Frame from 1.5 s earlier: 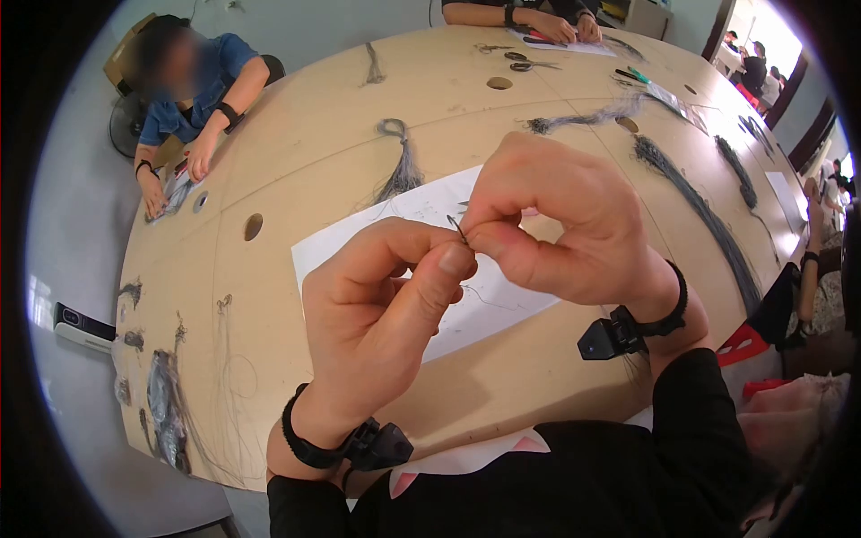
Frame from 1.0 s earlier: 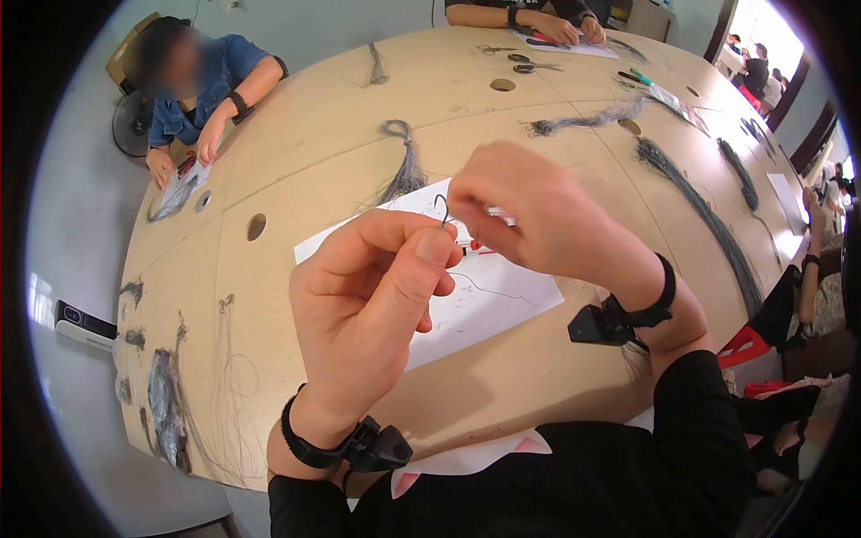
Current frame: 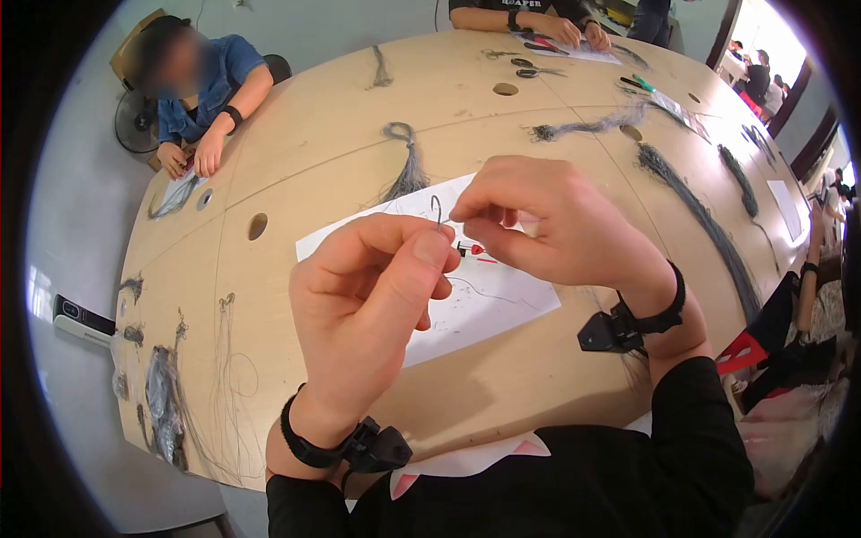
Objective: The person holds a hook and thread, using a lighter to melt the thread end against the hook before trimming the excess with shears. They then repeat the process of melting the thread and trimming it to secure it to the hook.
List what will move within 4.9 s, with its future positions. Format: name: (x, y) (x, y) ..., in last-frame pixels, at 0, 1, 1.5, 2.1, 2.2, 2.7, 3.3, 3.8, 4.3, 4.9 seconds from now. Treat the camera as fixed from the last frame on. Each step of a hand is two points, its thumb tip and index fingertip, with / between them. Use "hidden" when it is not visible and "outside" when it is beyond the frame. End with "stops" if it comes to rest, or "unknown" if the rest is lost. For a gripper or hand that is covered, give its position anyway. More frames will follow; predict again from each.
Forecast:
white and red lighter with black top: (474, 250) (540, 183) (533, 195) (542, 186) (538, 191) (549, 189) (545, 200) (545, 203) (540, 214) (568, 222)
dark fishing hook with gray thread: (437, 210) (464, 229) (470, 232) (477, 236) (476, 239) (478, 237) (476, 247) (475, 246) (469, 246) (478, 243)
left hand: (422, 237)/(436, 237) (458, 261)/(461, 258) (470, 261)/(473, 251) (472, 257)/(473, 245) (470, 258)/(472, 245) (460, 253)/(465, 247) (457, 262)/(461, 261) (460, 258)/(462, 249) (461, 260)/(458, 253) (470, 273)/(465, 258)
right hand: (477, 231)/(475, 219) (489, 221)/(481, 211) (481, 228)/(483, 228) (485, 213)/(487, 215) (484, 216)/(486, 218) (496, 211)/(495, 207) (499, 244)/(496, 235) (492, 233)/(503, 237) (491, 243)/(502, 246) (497, 243)/(497, 236)

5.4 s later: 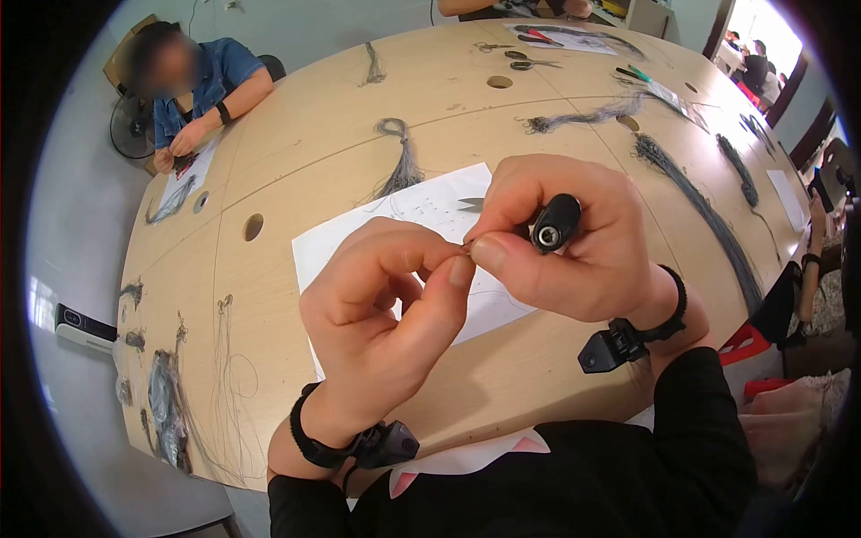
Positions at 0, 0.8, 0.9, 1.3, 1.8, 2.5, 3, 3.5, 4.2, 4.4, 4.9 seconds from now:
white and red lighter with black top: (554, 225) (554, 212) (547, 201) (544, 202) (561, 195) (554, 198) (551, 213) (529, 184) (534, 179) (531, 206) (530, 180)
dark fishing hook with gray thread: (467, 246) (477, 253) (476, 242) (475, 243) (482, 237) (476, 239) (474, 241) (318, 143) hidden hidden hidden
left hand: (458, 266)/(452, 263) (463, 276)/(471, 271) (469, 273)/(467, 262) (469, 273)/(466, 257) (467, 269)/(457, 248) (468, 265)/(461, 256) (462, 260)/(457, 260) (319, 175)/(343, 155) (69, 367)/(68, 358) unknown
right hand: (498, 251)/(492, 246) (501, 259)/(502, 248) (498, 240)/(496, 236) (497, 234)/(497, 234) (508, 229)/(514, 231) (507, 226)/(513, 230) (506, 244)/(492, 233) (466, 217)/(460, 206) (512, 204)/(514, 198) (506, 235)/(510, 226) (497, 208)/(511, 204)

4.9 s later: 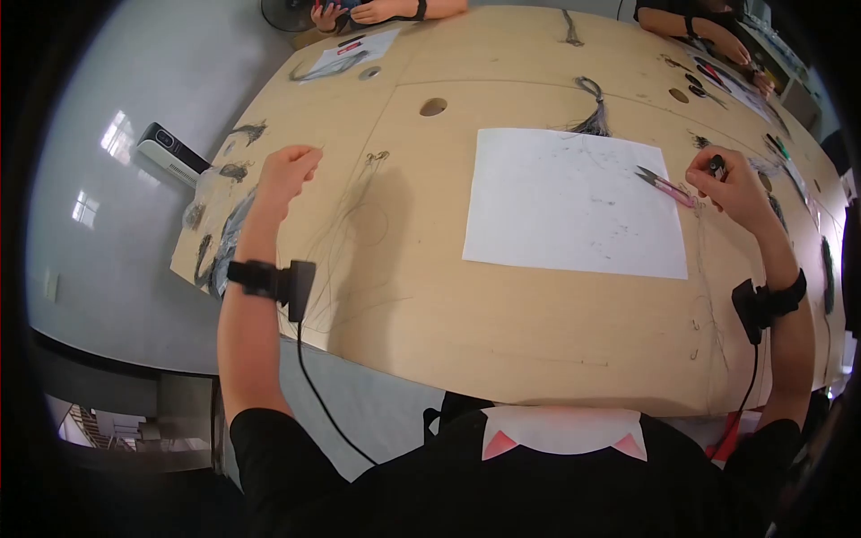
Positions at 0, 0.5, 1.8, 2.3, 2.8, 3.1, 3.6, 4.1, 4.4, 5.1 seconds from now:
white and red lighter with black top: (717, 167) (705, 176) hidden hidden hidden hidden (769, 236) (779, 261) (765, 231) (759, 233)
left hand: (319, 156)/(317, 159) (61, 195)/(69, 174) unknown

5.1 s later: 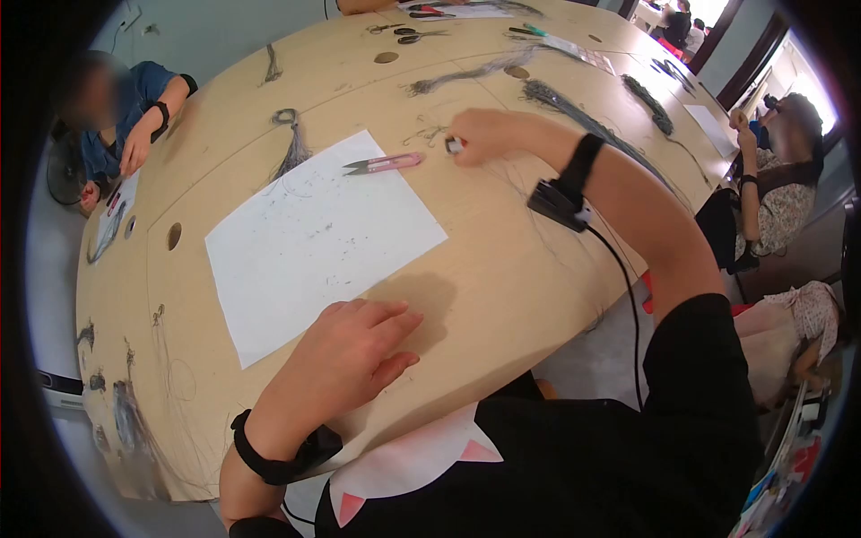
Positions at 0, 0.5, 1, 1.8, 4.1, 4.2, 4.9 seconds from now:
white and red lighter with black top: (455, 145) (528, 114) (527, 125) (525, 148) stops
left hand: (405, 360)/(413, 321) (398, 363)/(408, 322) (339, 283)/(335, 219) (297, 268)/(291, 211) unknown
right hand: (465, 165)/(467, 154) (532, 129)/(532, 118) (461, 139)/(465, 134) (427, 96)/(434, 109) (527, 187)/(528, 171) (450, 157)/(442, 134) (143, 220)/(112, 205)

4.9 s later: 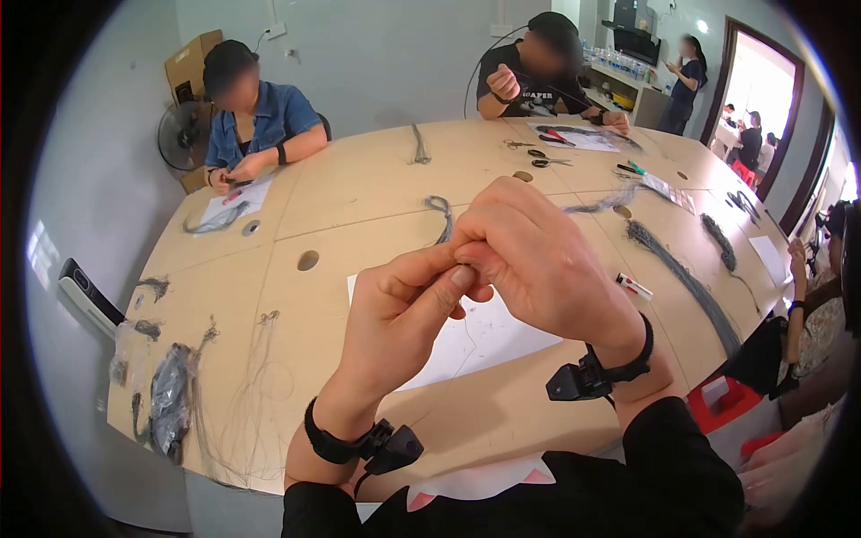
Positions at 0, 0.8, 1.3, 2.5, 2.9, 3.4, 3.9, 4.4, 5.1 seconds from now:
dark fishing hook with gray thread: hidden (468, 237) (466, 242) (472, 249) (468, 260) (455, 244) (472, 255) stops
left hand: (465, 271)/(481, 254) (459, 260)/(460, 241) (456, 256)/(465, 257) (469, 271)/(466, 256) (462, 275)/(461, 271) (453, 260)/(451, 254) (466, 274)/(467, 268) (460, 268)/(463, 272) (467, 267)/(465, 263)
right hand: (475, 262)/(477, 243) (485, 234)/(489, 223) (489, 245)/(482, 227) (495, 252)/(495, 246) (489, 259)/(489, 256) (485, 260)/(477, 237) (485, 253)/(494, 252) (476, 256)/(488, 254) (487, 259)/(482, 248)

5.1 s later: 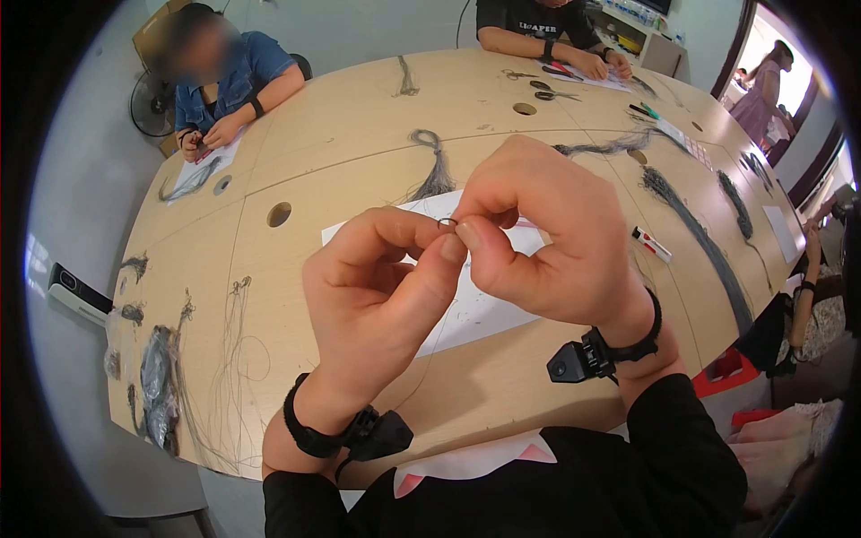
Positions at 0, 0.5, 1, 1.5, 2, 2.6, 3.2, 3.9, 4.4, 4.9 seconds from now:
dark fishing hook with gray thread: (448, 223) (446, 210) (454, 237) (429, 227) (451, 236) (447, 235) (447, 240) (453, 232) (447, 237) (390, 193)
left hand: (450, 245)/(447, 237) (440, 238)/(448, 230) (451, 262)/(449, 263) (430, 255)/(430, 253) (448, 259)/(442, 260) (444, 254)/(435, 255) (442, 261)/(436, 265) (448, 256)/(451, 251) (442, 254)/(444, 258) (385, 219)/(397, 225)
right hand: (482, 229)/(473, 213) (490, 210)/(483, 199) (469, 230)/(481, 230) (492, 213)/(478, 197) (489, 233)/(477, 230) (490, 231)/(478, 220) (460, 229)/(470, 231) (484, 223)/(484, 222) (462, 229)/(476, 228) (509, 163)/(509, 159)

